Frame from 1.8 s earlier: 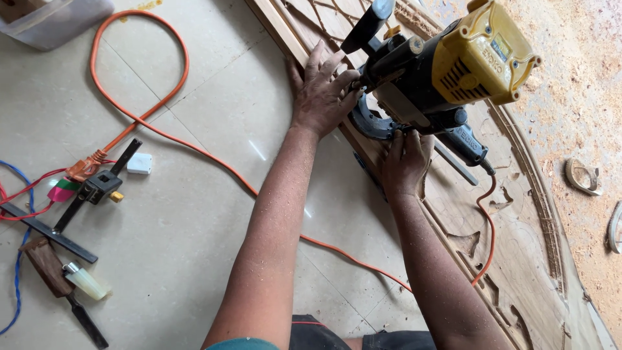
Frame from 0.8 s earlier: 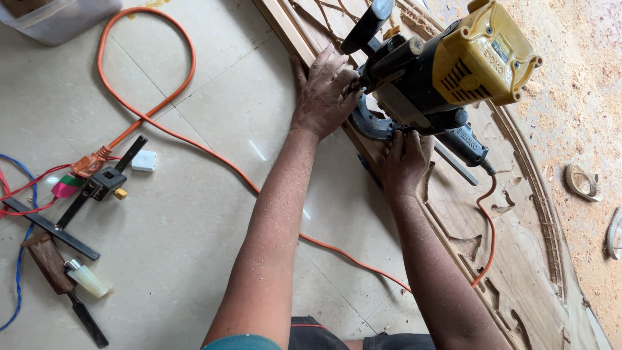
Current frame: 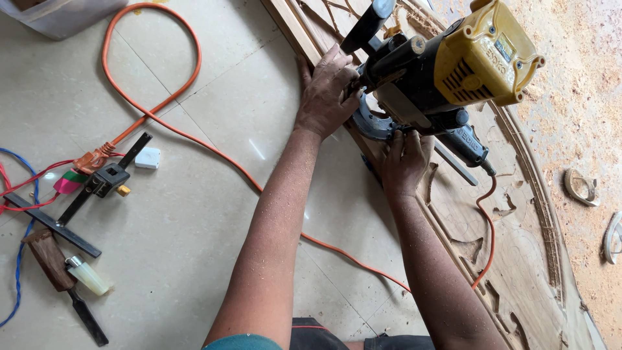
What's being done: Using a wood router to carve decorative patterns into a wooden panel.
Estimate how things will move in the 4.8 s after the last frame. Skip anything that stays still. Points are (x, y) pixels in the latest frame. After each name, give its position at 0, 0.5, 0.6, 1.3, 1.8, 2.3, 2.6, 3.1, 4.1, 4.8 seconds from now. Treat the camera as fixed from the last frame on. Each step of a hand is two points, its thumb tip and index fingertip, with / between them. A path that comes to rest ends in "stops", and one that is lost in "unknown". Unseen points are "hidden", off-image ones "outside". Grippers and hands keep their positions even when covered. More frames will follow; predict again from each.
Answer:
yellow and black wood router: (431, 82) (431, 79) (430, 79) (423, 75) (418, 72) (415, 70) (414, 69) (412, 67) (405, 65) (402, 62)
left hand: (357, 89)/(358, 77) (355, 86)/(354, 74) (353, 84)/(353, 72) (351, 83)/(347, 71) (345, 82)/(342, 72) (343, 82)/(339, 71) (341, 81)/(338, 71) (337, 79)/(335, 68) (334, 77)/(331, 63) (332, 75)/(330, 66)
right hand: (400, 133)/(400, 131) (398, 132)/(398, 128) (397, 131)/(396, 129) (392, 128)/(393, 124) (389, 127)/(391, 120) (387, 126)/(389, 120) (386, 124)/(387, 120) (383, 123)/(386, 118) (380, 121)/(384, 113) (380, 119)/(383, 114)

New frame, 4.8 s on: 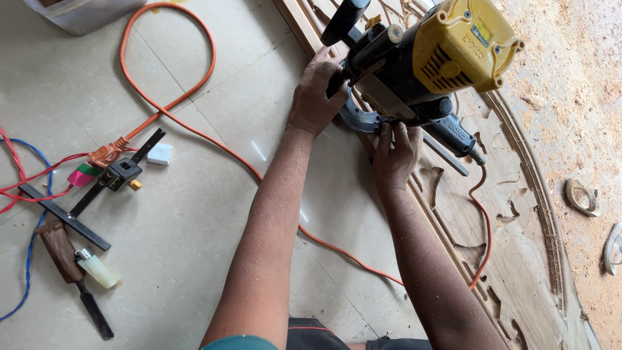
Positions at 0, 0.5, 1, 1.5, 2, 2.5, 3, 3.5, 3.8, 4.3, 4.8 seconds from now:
yellow and black wood router: (411, 72) (407, 69) (408, 73) (411, 75) (403, 69) (414, 79) (412, 77) (416, 78) (426, 85) (446, 94) (450, 102)
left hand: (343, 82)/(340, 73) (340, 83)/(340, 72) (339, 81)/(339, 69) (340, 89)/(338, 78) (337, 83)/(336, 67) (346, 88)/(345, 74) (348, 87)/(347, 75) (351, 84)/(348, 68) (359, 89)/(360, 76) (378, 92)/(379, 81) (389, 97)/(388, 83)
right hand: (387, 126)/(391, 122) (386, 124)/(389, 119) (384, 125)/(387, 121) (385, 127)/(387, 123) (382, 123)/(385, 125) (391, 130)/(394, 123) (390, 128)/(394, 120) (395, 129)/(397, 124) (402, 135)/(402, 131) (415, 142)/(416, 140) (419, 145)/(421, 146)

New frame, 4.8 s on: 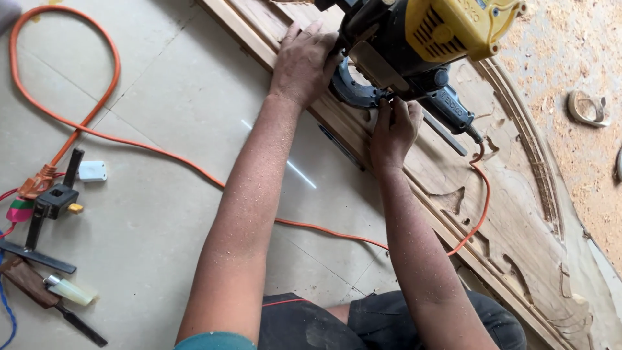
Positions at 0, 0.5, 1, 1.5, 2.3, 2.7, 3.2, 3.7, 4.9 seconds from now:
yellow and black wood router: (408, 47) (413, 49) (416, 56) (418, 57) (417, 53) (417, 51) (416, 49) (415, 48) (409, 46)
left hand: (341, 55)/(336, 40) (345, 57)/(344, 40) (348, 68)/(347, 47) (352, 68)/(346, 47) (352, 59)/(345, 48) (351, 56)/(345, 47) (349, 55)/(345, 44) (347, 54)/(342, 44) (340, 56)/(334, 47)

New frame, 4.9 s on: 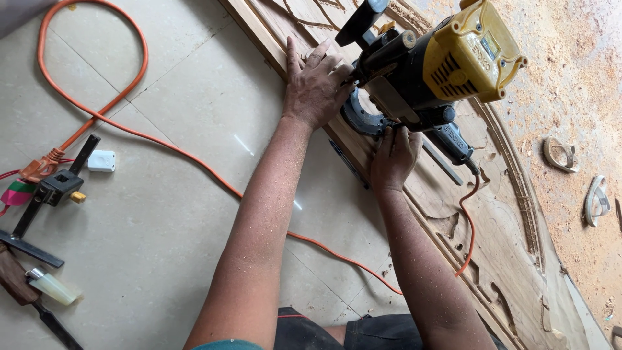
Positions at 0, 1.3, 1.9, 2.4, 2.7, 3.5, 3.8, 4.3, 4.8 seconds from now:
yellow and black wood router: (422, 80) (416, 74) (406, 71) (402, 69) (401, 69) (396, 67) (394, 68) (399, 70) (412, 63)
left hand: (355, 82)/(350, 73) (346, 79)/(344, 72) (335, 76)/(330, 69) (334, 75)/(329, 67) (332, 75)/(328, 67) (327, 75)/(326, 67) (325, 74)/(325, 67) (332, 74)/(328, 65) (344, 72)/(341, 58)
right hand: (391, 129)/(392, 124) (387, 125)/(388, 123) (379, 122)/(380, 119) (377, 121)/(379, 118) (377, 121)/(378, 120) (374, 119)/(376, 116) (373, 119)/(375, 118) (377, 121)/(378, 119) (389, 118)/(391, 118)

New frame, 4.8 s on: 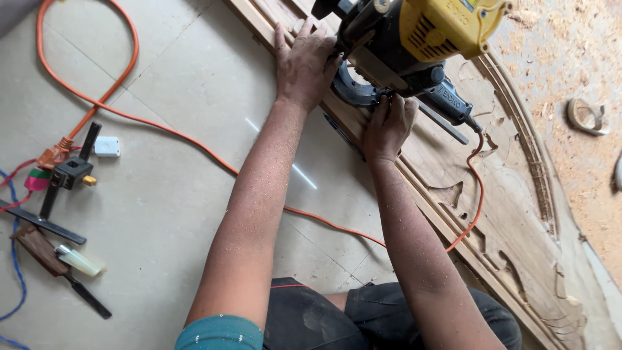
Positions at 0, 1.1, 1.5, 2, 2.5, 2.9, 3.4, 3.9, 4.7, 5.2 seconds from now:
yellow and black wood router: (405, 44) (410, 43) (414, 40) (412, 33) (415, 37) (416, 38) (416, 42) (415, 43) stops
left hand: (340, 56)/(337, 43) (339, 36)/(340, 27) (346, 40)/(344, 26) (350, 40)/(345, 31) (345, 45)/(340, 37) (345, 48)/(342, 39) (346, 55)/(344, 40) (346, 55)/(343, 42) stops
right hand: (385, 99)/(388, 99) (382, 96)/(387, 92) (395, 106)/(400, 99) (447, 88)/(456, 62) (435, 116)/(447, 79) (433, 116)/(445, 87) (437, 115)/(445, 88) (436, 115)/(445, 88) (434, 117)/(442, 93) (428, 119)/(436, 94)

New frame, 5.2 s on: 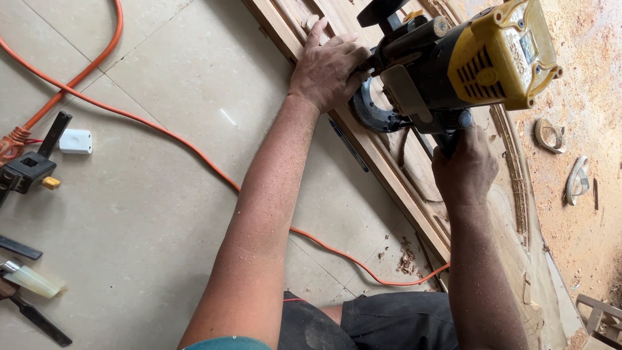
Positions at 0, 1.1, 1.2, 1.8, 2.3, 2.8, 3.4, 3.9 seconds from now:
yellow and black wood router: (442, 76) (441, 78) (441, 78) (440, 79) (439, 80) (438, 82) (436, 84) (434, 86)
left hand: (368, 68)/(366, 55) (364, 71)/(363, 57) (364, 71)/(363, 56) (361, 70)/(361, 56) (356, 72)/(361, 58) (358, 76)/(362, 58) (359, 79)/(362, 59) (363, 75)/(362, 61)
right hand: (444, 148)/(457, 126) (438, 151)/(455, 120) (438, 152)/(455, 120) (435, 153)/(451, 123) (435, 153)/(450, 127) (434, 153)/(447, 131) stops

